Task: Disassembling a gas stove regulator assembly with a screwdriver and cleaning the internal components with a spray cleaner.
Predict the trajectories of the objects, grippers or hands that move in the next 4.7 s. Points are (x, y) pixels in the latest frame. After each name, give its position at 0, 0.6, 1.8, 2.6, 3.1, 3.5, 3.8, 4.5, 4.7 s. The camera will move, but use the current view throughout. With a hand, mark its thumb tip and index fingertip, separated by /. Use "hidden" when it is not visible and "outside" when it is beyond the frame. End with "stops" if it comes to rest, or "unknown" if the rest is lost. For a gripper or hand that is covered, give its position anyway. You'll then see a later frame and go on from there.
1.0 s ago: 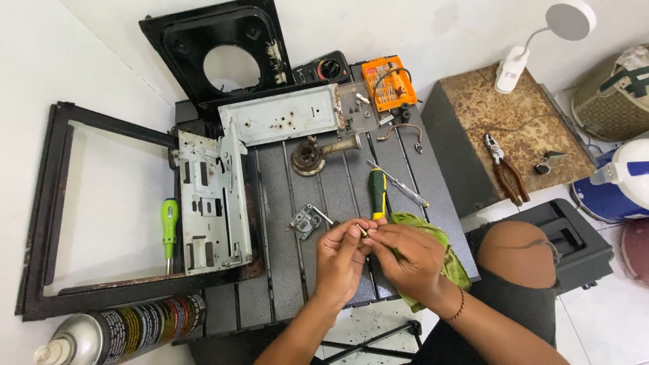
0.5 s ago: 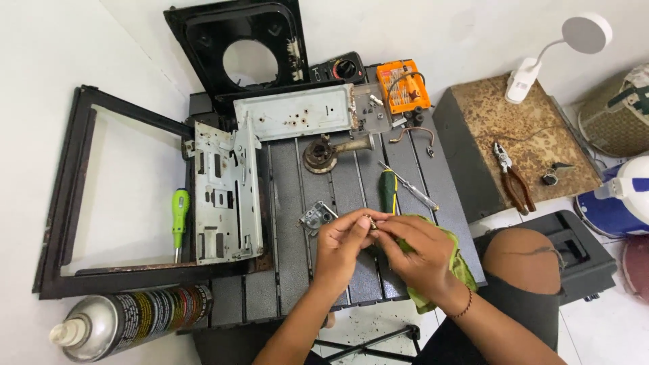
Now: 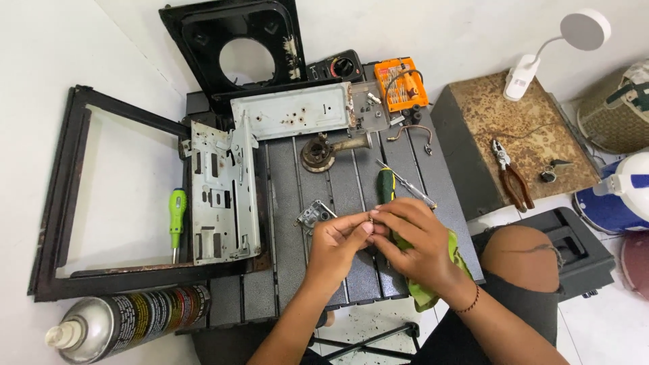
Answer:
small brass valve pin with spring: (371, 221) (379, 222) (381, 236) (383, 238) (380, 228) (372, 219) (374, 218) (403, 150) (385, 119)
left hand: (371, 223)/(376, 211) (379, 234)/(376, 206) (385, 249)/(380, 225) (386, 250)/(378, 232) (382, 238)/(375, 221) (372, 227)/(370, 215) (376, 230)/(379, 225) (368, 233)/(372, 223) (329, 220)/(334, 215)
right hand: (368, 229)/(371, 215) (377, 230)/(379, 212) (378, 250)/(386, 227) (382, 251)/(385, 230) (380, 242)/(382, 223) (374, 229)/(373, 222) (379, 228)/(377, 218) (407, 156)/(406, 152) (393, 123)/(385, 118)

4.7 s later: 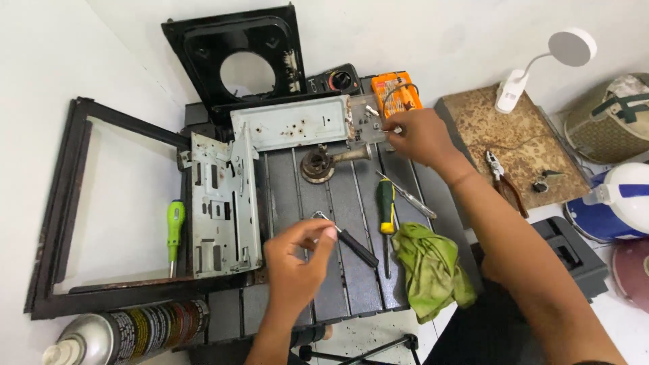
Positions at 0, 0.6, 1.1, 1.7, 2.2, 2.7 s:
gray metal gas regulator body: (317, 225) (316, 225) (313, 225) (322, 220) (348, 263) (344, 263)
black-handled screwdriver: (352, 243) (352, 243) (352, 239) (358, 220) (275, 212) (260, 226)
left hand: (332, 231)/(337, 226) (322, 249)/(306, 211) (313, 240)/(305, 208) (340, 228)/(329, 207) (370, 265)/(360, 247) (357, 266)/(356, 252)
right hand: (391, 134)/(384, 129) (386, 132)/(381, 129) (366, 250)/(365, 245) (361, 234)/(376, 236) (286, 215)/(298, 219) (272, 217)/(278, 229)

